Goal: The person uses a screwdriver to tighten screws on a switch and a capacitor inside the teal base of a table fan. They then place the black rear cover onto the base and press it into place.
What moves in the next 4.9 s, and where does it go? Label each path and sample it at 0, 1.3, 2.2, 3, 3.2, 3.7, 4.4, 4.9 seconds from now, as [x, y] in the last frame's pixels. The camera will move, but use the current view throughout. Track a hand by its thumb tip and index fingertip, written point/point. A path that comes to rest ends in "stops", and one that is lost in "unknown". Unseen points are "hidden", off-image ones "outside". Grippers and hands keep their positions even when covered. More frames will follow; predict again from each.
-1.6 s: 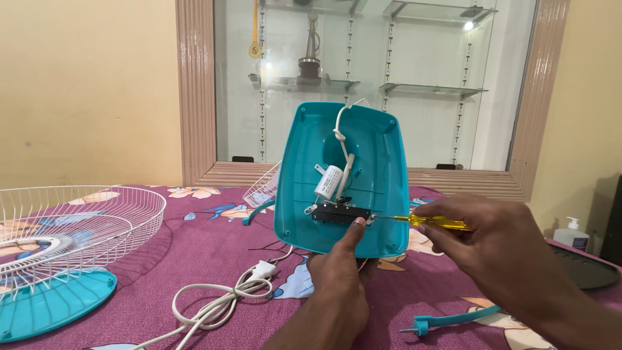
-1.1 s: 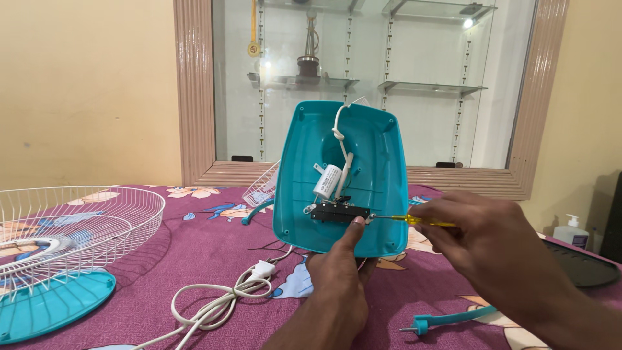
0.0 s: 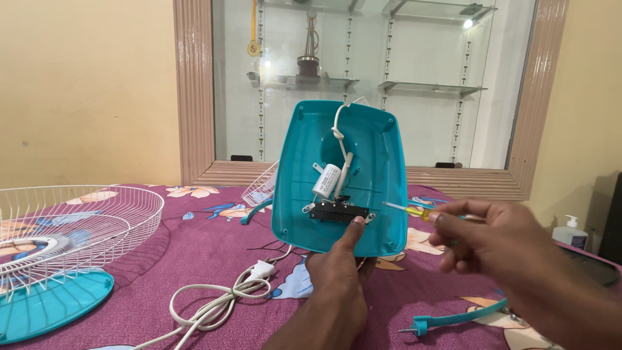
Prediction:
yellow screwdriver: [428, 214] [420, 220] [411, 226] [423, 226] [423, 225] [420, 222] [396, 212] [423, 225]
right hand: [442, 217]/[439, 226] [415, 228]/[414, 211] [418, 216]/[422, 244] [430, 238]/[424, 221] [424, 232]/[422, 217] [426, 233]/[420, 216] [400, 204]/[411, 216] [441, 219]/[442, 237]

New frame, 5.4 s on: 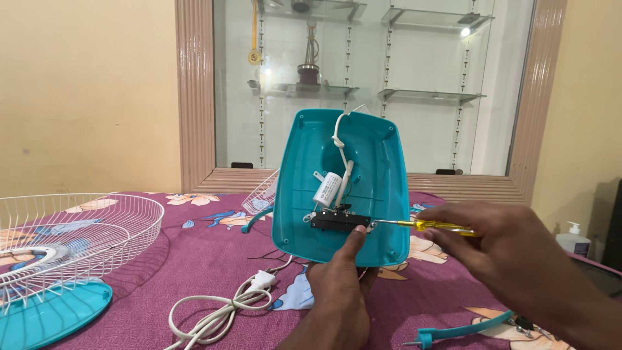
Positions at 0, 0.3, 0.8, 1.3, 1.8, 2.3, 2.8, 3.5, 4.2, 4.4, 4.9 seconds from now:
yellow screwdriver: [425, 226] [424, 228] [413, 217] [408, 233] [440, 219] [423, 228] [417, 225] [406, 244] [430, 224] [423, 225] [420, 225]
right hand: [427, 235]/[424, 223] [427, 238]/[429, 227] [408, 218]/[410, 216] [421, 230]/[426, 254] [449, 226]/[447, 225] [421, 237]/[420, 223] [408, 221]/[411, 215] [422, 248]/[413, 267] [422, 231]/[427, 219] [417, 235]/[417, 220] [414, 234]/[415, 219]

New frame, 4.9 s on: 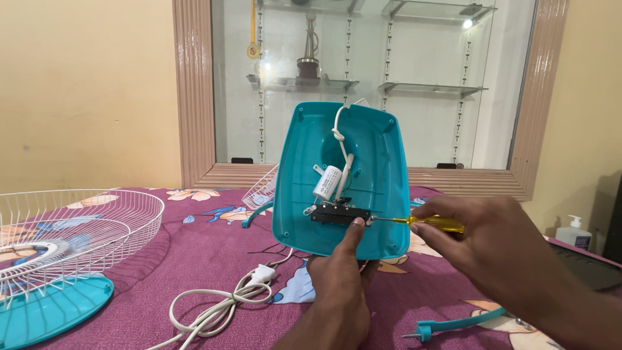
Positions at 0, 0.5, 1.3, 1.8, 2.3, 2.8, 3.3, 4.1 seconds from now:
teal table fan base: [341, 181] [339, 185] [341, 181] [342, 183] [342, 181] [345, 182] [342, 185] [348, 204]
yellow screwdriver: [420, 222] [412, 222] [415, 231] [427, 222] [423, 221] [410, 226] [416, 230] [414, 235]
left hand: [357, 220]/[357, 231] [356, 221]/[348, 228] [359, 218]/[351, 224] [359, 219]/[350, 230] [361, 220]/[348, 232] [361, 220]/[347, 222] [359, 221]/[352, 227] [356, 252]/[378, 258]
right hand: [414, 230]/[415, 215] [405, 223]/[418, 229] [431, 225]/[426, 244] [430, 232]/[428, 223] [427, 233]/[429, 226] [410, 228]/[420, 239] [424, 216]/[422, 242] [422, 233]/[410, 248]

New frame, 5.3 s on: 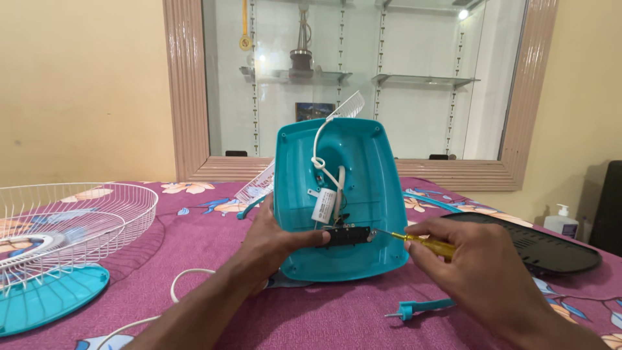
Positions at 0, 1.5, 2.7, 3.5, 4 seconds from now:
yellow screwdriver: [420, 242] [402, 247] [394, 254] [416, 242] [416, 245]
left hand: [328, 237]/[297, 194] [330, 236]/[305, 209] stops
right hand: [411, 247]/[413, 234] [407, 254]/[400, 244] [406, 253]/[383, 252] [411, 255]/[402, 238] [407, 254]/[398, 237]

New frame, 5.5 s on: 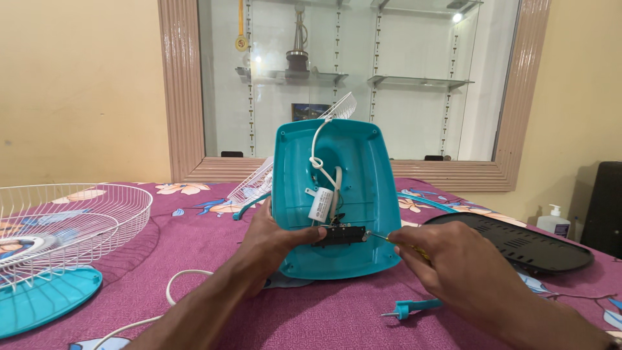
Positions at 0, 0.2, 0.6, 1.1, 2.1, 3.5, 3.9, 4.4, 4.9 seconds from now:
yellow screwdriver: [406, 245] [396, 244] [391, 248] [395, 249] [413, 241] [393, 241] [389, 246] [394, 253] [407, 250]
right hand: [396, 252]/[389, 239] [401, 251]/[394, 244] [391, 241]/[393, 246] [399, 251]/[390, 254] [405, 250]/[402, 236] [391, 239]/[393, 237] [390, 245]/[386, 258] [396, 244]/[381, 255] [416, 242]/[397, 254]

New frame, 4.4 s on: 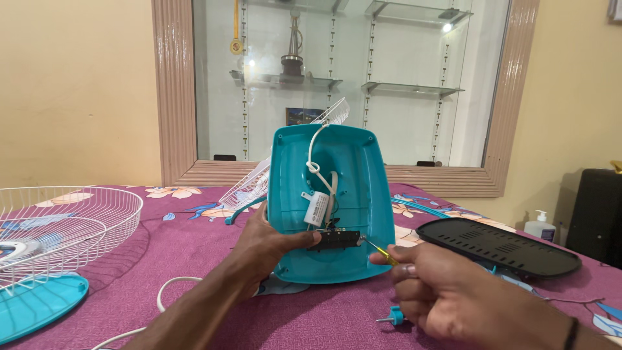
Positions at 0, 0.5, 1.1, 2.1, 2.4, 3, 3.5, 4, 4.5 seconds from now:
yellow screwdriver: [390, 258] [403, 254] [471, 238] [413, 264] [427, 274] hidden hidden hidden hidden
curved teal plastic rim strip: [397, 315] [397, 315] [397, 315] [397, 315] [397, 315] [496, 301] [524, 274] [529, 273] [524, 271]
left hand: [322, 236]/[301, 207] [320, 238]/[300, 207] [291, 204]/[251, 167] [344, 244]/[343, 238] [352, 258]/[351, 250] [479, 270]/[482, 255] [456, 285]/[467, 280] [480, 308]/[484, 297] [484, 301]/[473, 293]
right hand: [392, 249]/[376, 260] [411, 247]/[393, 259] [467, 224]/[462, 250] [412, 260]/[422, 258] [468, 232]/[470, 244] [503, 249]/[503, 257] [504, 265]/[503, 271] [495, 258]/[495, 269] [494, 263]/[494, 272]

